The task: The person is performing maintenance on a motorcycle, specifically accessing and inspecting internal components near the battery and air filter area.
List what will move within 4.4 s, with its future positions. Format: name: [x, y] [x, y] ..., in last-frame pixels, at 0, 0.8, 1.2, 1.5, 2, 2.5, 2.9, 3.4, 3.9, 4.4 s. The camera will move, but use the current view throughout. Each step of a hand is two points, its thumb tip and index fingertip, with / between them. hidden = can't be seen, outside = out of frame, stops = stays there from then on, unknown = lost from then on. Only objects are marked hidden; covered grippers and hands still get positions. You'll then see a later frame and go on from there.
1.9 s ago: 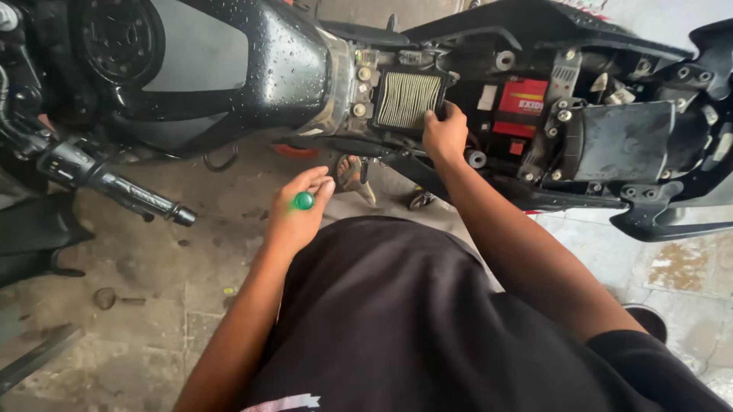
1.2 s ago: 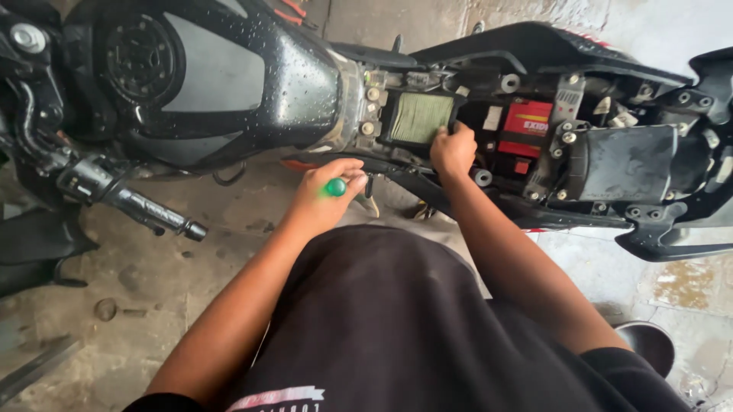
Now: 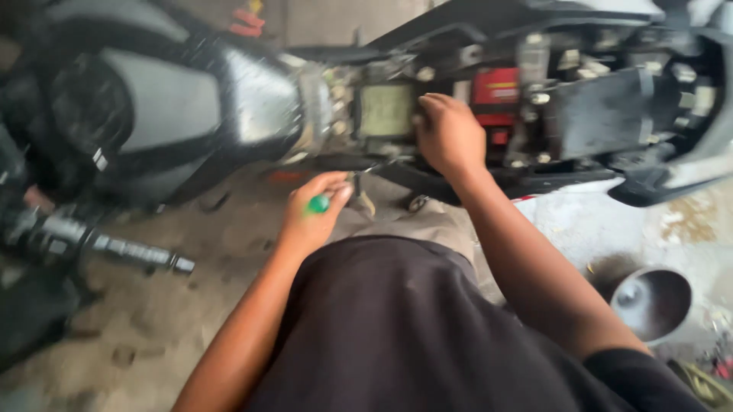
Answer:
green-handled screwdriver: [326, 199] [345, 198] [336, 199] [335, 205] [336, 205] [339, 204] [356, 188] [389, 148] [384, 147] [390, 150]
pleated air filter: [388, 111] [368, 125] [368, 125] hidden hidden hidden hidden hidden hidden hidden
black plastic air filter cover: [606, 114] [558, 90] [419, 118] [408, 120] [406, 117] [405, 118] [404, 118] [400, 117] stops
left hand: [347, 189]/[343, 176] [364, 196]/[362, 182] [357, 195]/[354, 184] [356, 199]/[353, 186] [359, 200]/[356, 185] [361, 200]/[357, 184] [375, 187]/[369, 172] [391, 162]/[370, 123] [385, 161]/[365, 123] [382, 165]/[364, 127]
right hand: [422, 120]/[426, 100] [629, 73]/[646, 62] [458, 107]/[472, 101] [444, 111]/[459, 109] [439, 108]/[456, 100] [436, 109]/[452, 101] [435, 111]/[449, 105] [430, 112]/[446, 105] [425, 115]/[441, 109] [425, 118]/[437, 111]

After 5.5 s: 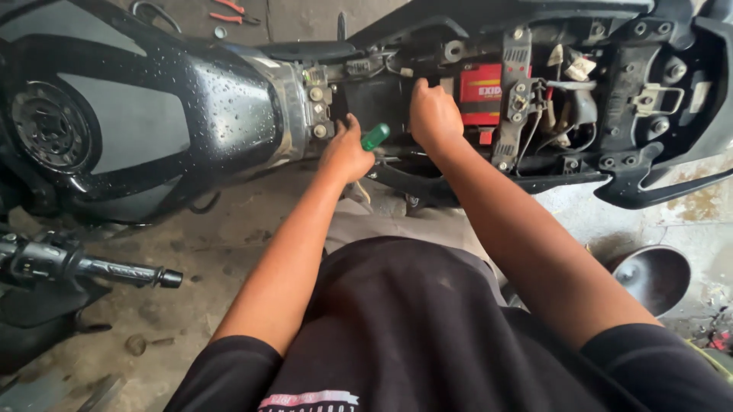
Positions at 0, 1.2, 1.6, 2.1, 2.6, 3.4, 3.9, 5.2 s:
green-handled screwdriver: [373, 138] [394, 122] [405, 136] [401, 140] [399, 103] [385, 99] [396, 95] [402, 95]
black plastic air filter cover: [373, 106] [340, 90] [334, 93] [337, 94] [335, 89] [326, 116] stops
left hand: [365, 153]/[346, 111] [378, 116]/[381, 119] [381, 118]/[377, 116] [381, 121]/[376, 117] [380, 119]/[376, 116] [395, 126]/[387, 110] [400, 117]/[395, 111] [327, 101]/[324, 99]
right hand: [422, 108]/[426, 98] [399, 130]/[397, 87] [408, 138]/[417, 108] [411, 147]/[402, 121] [388, 109]/[403, 70] [363, 120]/[363, 55] [377, 120]/[378, 59] [392, 105]/[399, 42]

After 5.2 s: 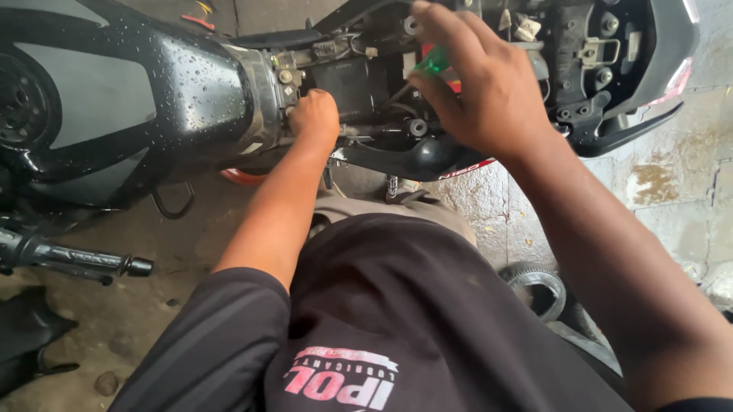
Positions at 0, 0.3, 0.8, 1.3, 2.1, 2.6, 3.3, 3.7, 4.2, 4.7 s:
green-handled screwdriver: [425, 69] [431, 71] [438, 86] [442, 93] [436, 93] [448, 95] [597, 81] [540, 59] [475, 53] [474, 49]
left hand: [318, 100]/[315, 99] [321, 101]/[319, 100] [319, 103]/[317, 103] [343, 114]/[329, 107] [347, 121]/[309, 110] [373, 133]/[394, 91] [375, 124]/[390, 81] [372, 130]/[375, 71] [379, 128]/[375, 79] [381, 130]/[376, 81]
right hand: [412, 81]/[427, 14] [422, 75]/[442, 21] [423, 94]/[450, 27] [439, 97]/[454, 39] [431, 100]/[459, 38] [439, 111]/[463, 51] [615, 112]/[710, 69] [560, 73]/[632, 34] [483, 60]/[523, 29] [484, 53]/[516, 22]

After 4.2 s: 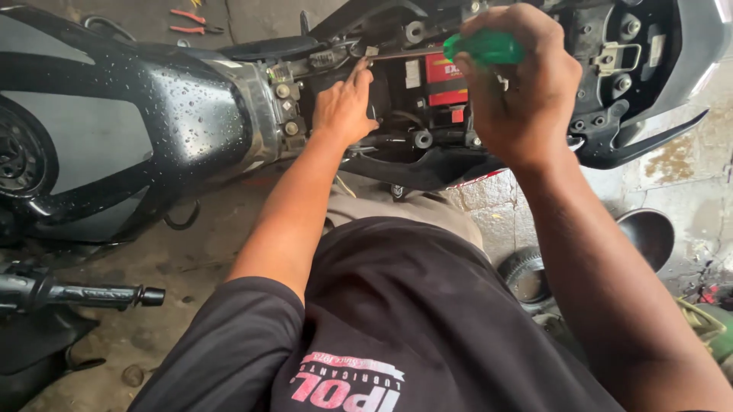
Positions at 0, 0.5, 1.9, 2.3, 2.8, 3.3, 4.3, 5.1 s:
green-handled screwdriver: [458, 48] [457, 44] [386, 29] [383, 41] [395, 8] [419, 4] [396, 4] [398, 12]
left hand: [373, 126]/[367, 76] [375, 128]/[368, 78] [376, 123]/[370, 75] [372, 129]/[357, 73] [370, 139]/[358, 77] [377, 131]/[365, 75] [371, 122]/[308, 88] [366, 110]/[302, 99]
right hand: [467, 55]/[504, 23] [469, 48]/[498, 16] [414, 22]/[404, 16] [396, 22]/outside [402, 14]/outside [442, 1]/outside [390, 18]/outside [415, 1]/outside

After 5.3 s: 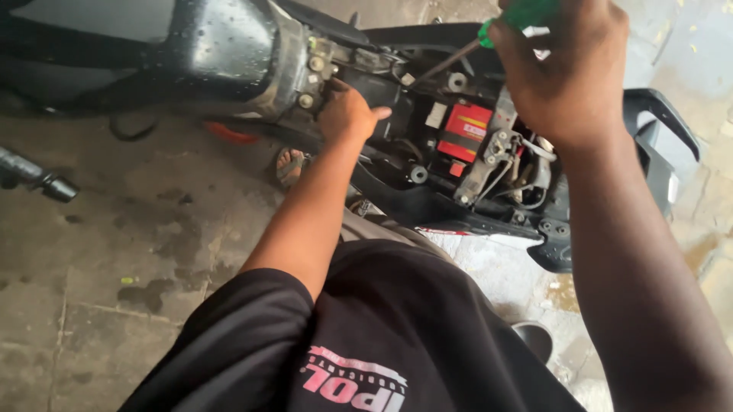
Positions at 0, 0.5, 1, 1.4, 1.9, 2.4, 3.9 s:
green-handled screwdriver: [489, 35] [494, 23] [501, 28] [487, 15] [374, 12] hidden [311, 42]
left hand: [388, 114]/[328, 81] [394, 129]/[354, 99] [371, 102]/[327, 84] [368, 108]/[327, 80] [367, 114]/[320, 73] [379, 120]/[336, 90] [351, 113]/[306, 80]
right hand: [510, 33]/[526, 8] [516, 36]/outside [516, 30]/[527, 8] [506, 33]/outside [393, 21]/outside unknown

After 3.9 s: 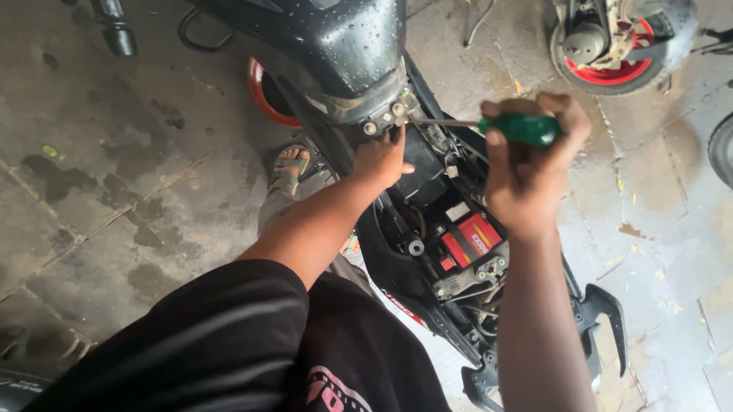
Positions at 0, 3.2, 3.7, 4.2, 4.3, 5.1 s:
green-handled screwdriver: [490, 126] hidden hidden [477, 127] [477, 129] [480, 151]
left hand: [412, 169]/[400, 119] [424, 215]/[408, 140] [424, 209]/[406, 145] [455, 137]/[453, 130] [457, 144]/[461, 133] [451, 157]/[461, 153]

